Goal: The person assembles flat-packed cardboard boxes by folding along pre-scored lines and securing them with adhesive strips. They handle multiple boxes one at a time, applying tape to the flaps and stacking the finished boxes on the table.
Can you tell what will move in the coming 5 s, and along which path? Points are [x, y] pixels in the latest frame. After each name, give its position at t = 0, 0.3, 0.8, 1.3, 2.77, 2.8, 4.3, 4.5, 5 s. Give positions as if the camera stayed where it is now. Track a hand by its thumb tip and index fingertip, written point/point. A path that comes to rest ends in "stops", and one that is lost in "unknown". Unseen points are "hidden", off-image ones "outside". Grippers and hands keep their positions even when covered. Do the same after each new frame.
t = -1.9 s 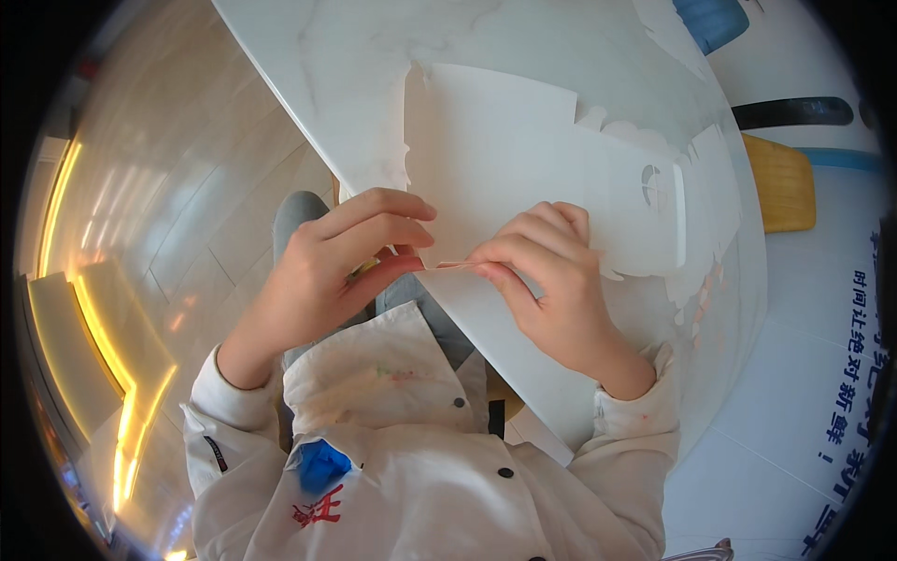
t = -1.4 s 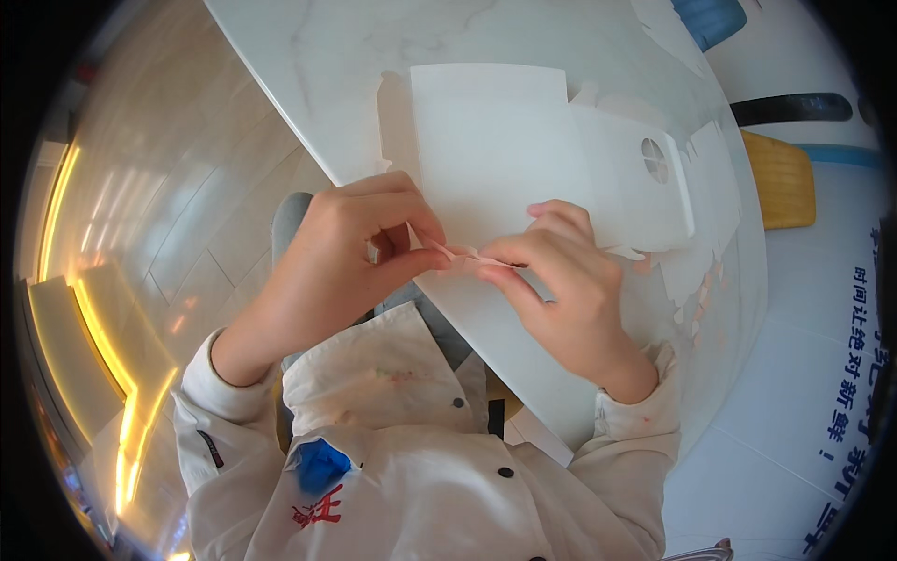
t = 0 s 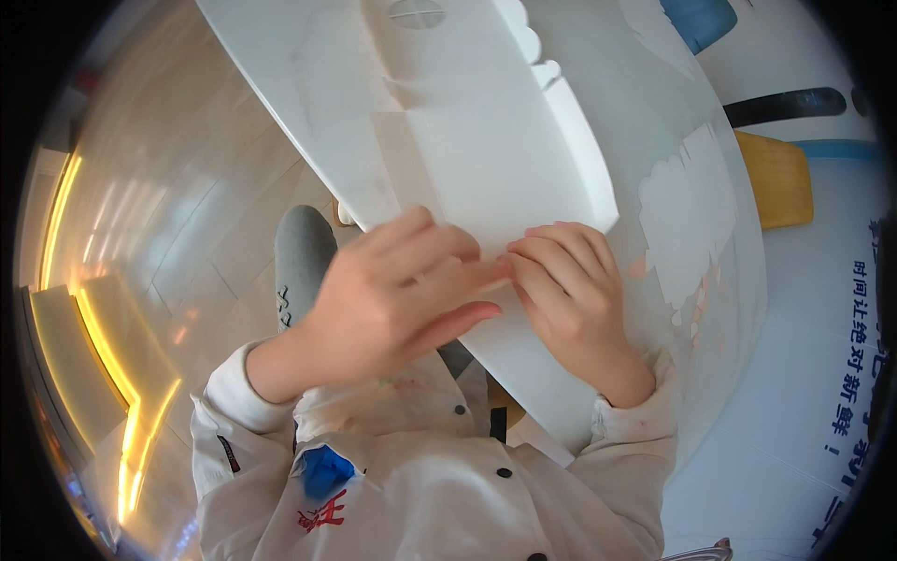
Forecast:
pink and white cardboard pastry box: [476, 133] [480, 134] [464, 132] [448, 119] [451, 115] [452, 115] [413, 119] [420, 126] [426, 124]
left hand: [465, 294]/[487, 269] [416, 252]/[450, 233] [480, 237]/[490, 228] [478, 223]/[475, 226] [501, 228]/[518, 223] [502, 228]/[519, 224] [379, 196]/[391, 184] [410, 199]/[419, 188] [390, 194]/[393, 172]
right hand: [520, 280]/[507, 266] [536, 257]/[534, 259] [511, 263]/[538, 267] [548, 251]/[565, 259] [550, 245]/[584, 253] [552, 245]/[586, 254] [585, 209]/[577, 200] [551, 215]/[544, 205] [513, 187]/[526, 188]

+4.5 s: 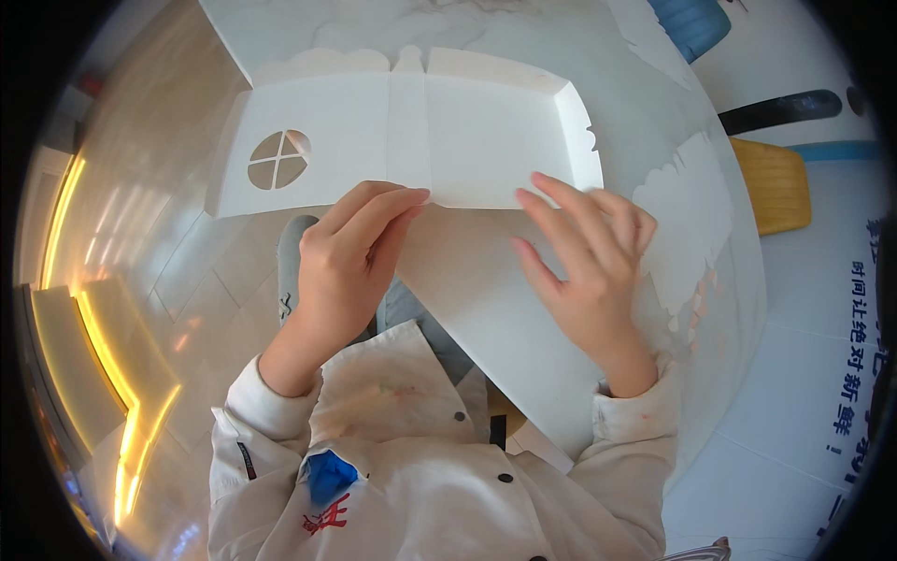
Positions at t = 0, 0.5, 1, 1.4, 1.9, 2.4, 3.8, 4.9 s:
pink and white cardboard pastry box: [418, 137] [423, 135] [435, 124] [438, 126] [447, 124] [466, 121] [501, 128] [548, 129]
left hand: [408, 207]/[417, 197] [389, 202]/[391, 181] [431, 218]/[427, 222] [421, 234]/[433, 243] [430, 215]/[431, 215] [428, 218]/[443, 214] [453, 194]/[479, 168] [453, 210]/[491, 190]
right hand: [543, 222]/[536, 212] [506, 195]/[518, 195] [508, 206]/[520, 216] [495, 214]/[504, 219] [498, 210]/[499, 213] [497, 202]/[491, 203] [526, 202]/[536, 203] [516, 211]/[525, 199]

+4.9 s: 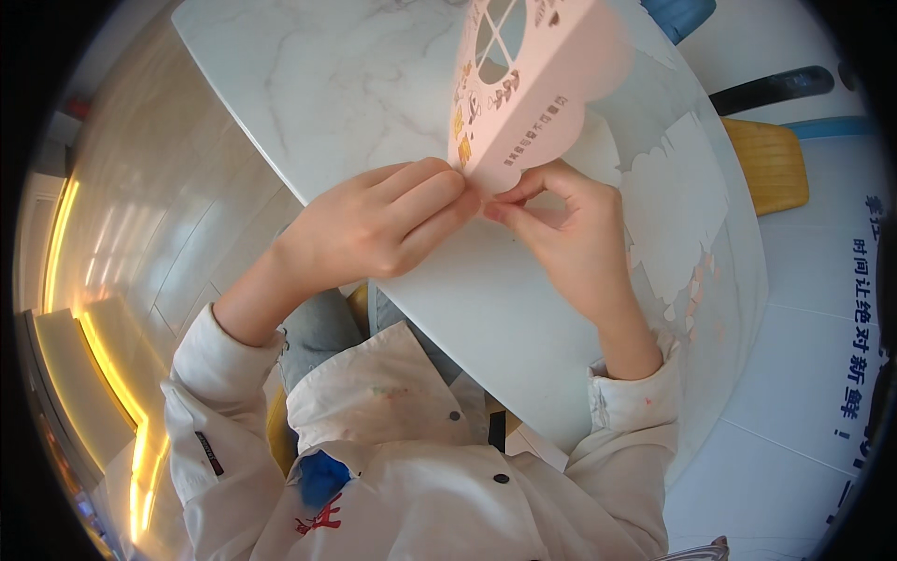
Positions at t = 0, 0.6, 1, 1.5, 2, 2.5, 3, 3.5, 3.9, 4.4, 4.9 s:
pink and white cardboard pastry box: [519, 119] [512, 123] [498, 122] [429, 151] [465, 124] [500, 125] [502, 130] [488, 105] [509, 118] [511, 117] [509, 110]
left hand: [427, 211]/[461, 188] [418, 213]/[460, 189] [423, 237]/[464, 207] [293, 201]/[328, 152] [373, 283]/[410, 222] [431, 205]/[434, 208] [417, 205]/[425, 205] [454, 188]/[463, 185] [462, 203]/[472, 201] [475, 201]/[485, 197] [478, 185]/[487, 189]
right hand: [492, 207]/[500, 194] [481, 211]/[488, 187] [474, 234]/[473, 200] [534, 183]/[502, 136] [543, 177]/[534, 171] [530, 187]/[522, 158] [559, 199]/[551, 189] [569, 180]/[563, 164] [561, 203]/[558, 200] [573, 202]/[572, 205] [565, 191]/[572, 193]

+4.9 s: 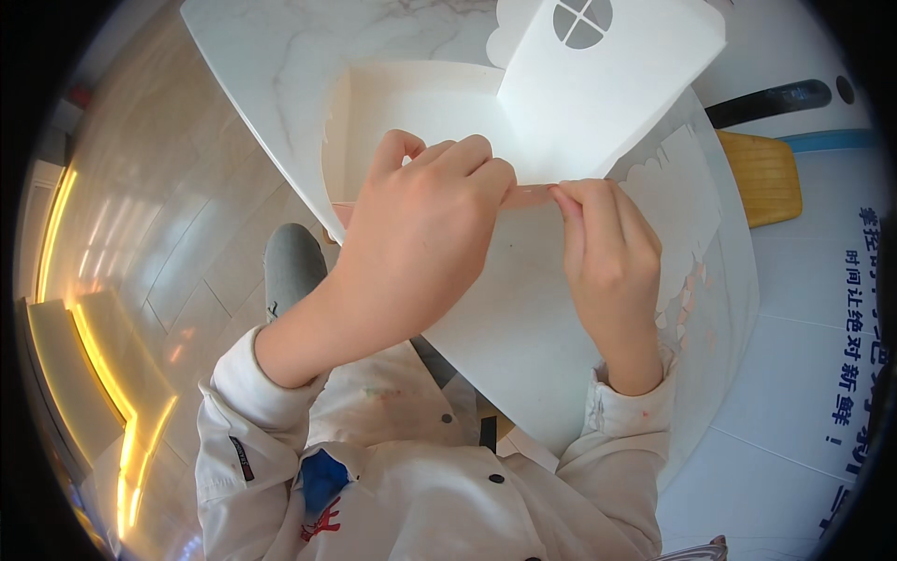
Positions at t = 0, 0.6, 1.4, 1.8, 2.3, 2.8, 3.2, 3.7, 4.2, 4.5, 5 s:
pink and white cardboard pastry box: [512, 119] [519, 132] [519, 117] [503, 113] [505, 111] [508, 108] [499, 105] [466, 87] [483, 104] [476, 103] [435, 123]
left hand: [480, 191]/[488, 195] [483, 208]/[490, 213] [492, 193]/[497, 194] [474, 184]/[482, 189] [481, 181]/[480, 186] [484, 173]/[479, 179] [483, 175]/[496, 176] [470, 172]/[467, 164] [505, 217]/[513, 203] [490, 202]/[510, 186] [463, 219]/[459, 197]
right hand: [563, 199]/[570, 201] [572, 225]/[572, 223] [549, 214]/[544, 194] [527, 216]/[514, 189] [520, 206]/[513, 182] [518, 225]/[511, 181] [508, 223]/[509, 178] [531, 192]/[613, 119] [573, 181]/[539, 111] [571, 181]/[526, 111] [522, 211]/[558, 123]

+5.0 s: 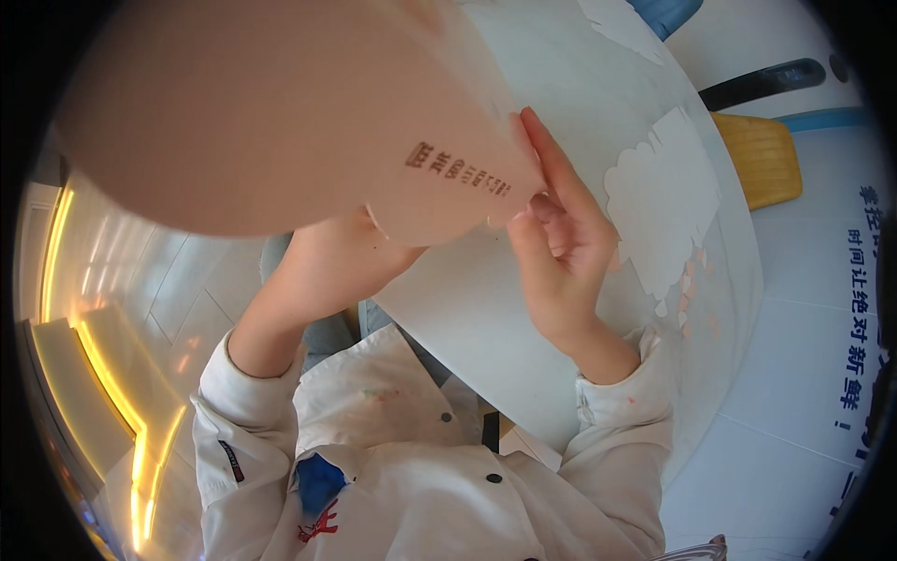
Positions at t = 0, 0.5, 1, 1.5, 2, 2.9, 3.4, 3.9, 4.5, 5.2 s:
pink and white cardboard pastry box: [406, 119] [425, 122] [447, 115] [449, 118] [465, 106] [451, 96] [425, 127] [432, 120] [415, 132] [408, 213]
left hand: [442, 215]/[436, 193] [477, 207]/[474, 185] [493, 174]/[499, 167] [471, 162]/[489, 147] [489, 219]/[501, 199] [374, 58]/[372, 44] [379, 94]/[374, 75] [370, 81]/[363, 73] [374, 78]/[372, 73] [351, 298]/[354, 170]
right hand: [502, 203]/[533, 109] [501, 196]/[528, 117] [504, 183]/[523, 115] [524, 187]/[530, 119] [489, 194]/[528, 125] [520, 130]/[536, 109] [511, 155]/[501, 121] [493, 157]/[496, 150] [502, 163]/[487, 122] [508, 190]/[467, 136]

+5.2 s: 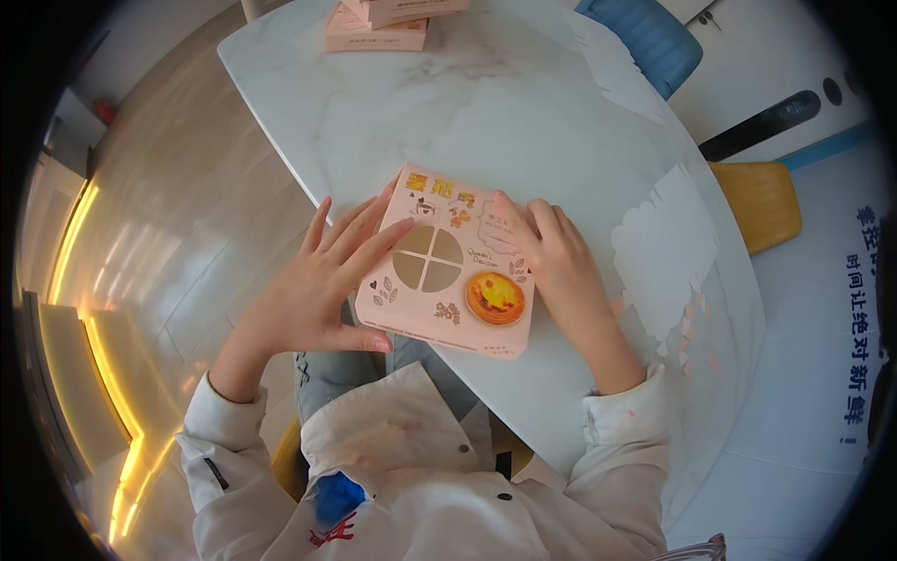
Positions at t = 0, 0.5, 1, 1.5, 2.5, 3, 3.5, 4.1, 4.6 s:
pink and white cardboard pastry box: [451, 262] [456, 227] [454, 204] [459, 202] [452, 187] [449, 193] [462, 193] [480, 197] [484, 199]
left hand: [401, 330]/[411, 221] [397, 292]/[416, 220] [355, 259]/[412, 224] [383, 263]/[404, 234] [426, 299]/[442, 278] [410, 295]/[444, 283] [369, 198]/[382, 154] [388, 202]/[399, 171] [396, 226]/[421, 202]
right hand: [533, 247]/[502, 199] [516, 297]/[500, 255] [493, 287]/[483, 262] [492, 287]/[476, 262] [480, 281]/[468, 262] [459, 277]/[442, 230] [447, 286]/[439, 217] [484, 269]/[440, 226] [467, 290]/[437, 240]

